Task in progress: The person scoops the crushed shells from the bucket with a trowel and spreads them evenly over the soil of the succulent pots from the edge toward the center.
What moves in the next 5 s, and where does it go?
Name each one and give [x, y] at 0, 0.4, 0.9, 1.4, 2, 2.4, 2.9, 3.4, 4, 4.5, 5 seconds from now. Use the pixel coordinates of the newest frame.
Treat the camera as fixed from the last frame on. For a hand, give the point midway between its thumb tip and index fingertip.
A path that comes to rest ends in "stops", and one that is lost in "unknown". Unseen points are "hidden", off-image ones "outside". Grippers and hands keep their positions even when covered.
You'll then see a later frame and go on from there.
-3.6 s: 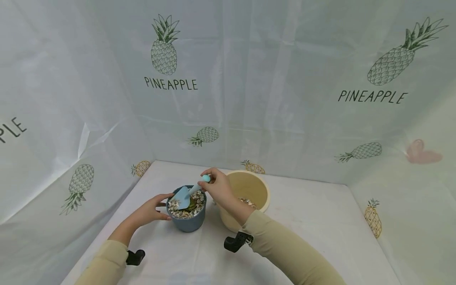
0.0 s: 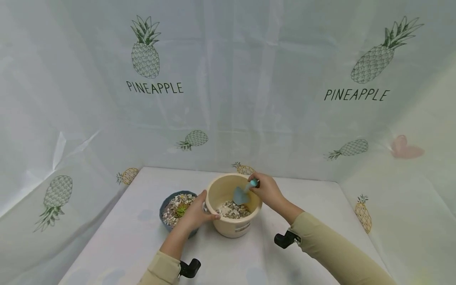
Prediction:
light blue trowel: [244, 191] [244, 193] [247, 199] [249, 201] [247, 204] [242, 202] [242, 201] [244, 201] [247, 198] [247, 194] [234, 188]
left hand: [215, 204] [214, 204] [213, 205] [213, 205] [213, 205] [213, 205] [213, 205] [213, 205] [212, 205] [211, 206] [194, 200]
right hand: [250, 188] [251, 194] [256, 197] [258, 196] [256, 195] [255, 191] [255, 189] [260, 185] [263, 183] [265, 180] [254, 175]

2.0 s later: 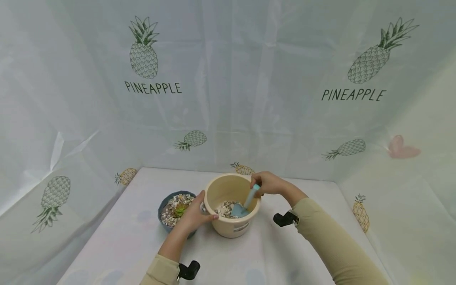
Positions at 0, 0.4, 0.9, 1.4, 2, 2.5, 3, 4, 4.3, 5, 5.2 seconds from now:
light blue trowel: [246, 203] [240, 202] [240, 201] [242, 201] [245, 198] [245, 194] [232, 188] [194, 195] [190, 198] [185, 199] [183, 199]
left hand: [212, 204] [211, 204] [211, 205] [211, 205] [210, 205] [209, 206] [192, 200] [166, 215] stops
right hand: [254, 195] [254, 190] [254, 188] [258, 185] [261, 182] [263, 180] [252, 175] [211, 181] [204, 184] [195, 185] [191, 184]

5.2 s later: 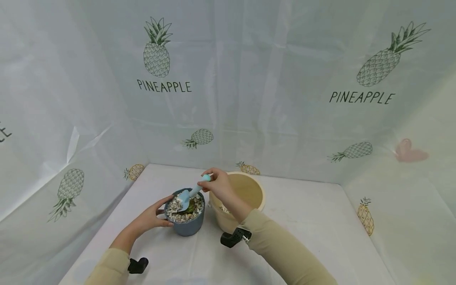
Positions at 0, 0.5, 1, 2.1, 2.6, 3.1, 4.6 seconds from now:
light blue trowel: [191, 195] [187, 193] [188, 193] [190, 192] [191, 196] [197, 198] [248, 194]
right hand: [199, 181] [193, 180] [195, 179] [197, 180] [199, 185] [210, 189] [268, 184]

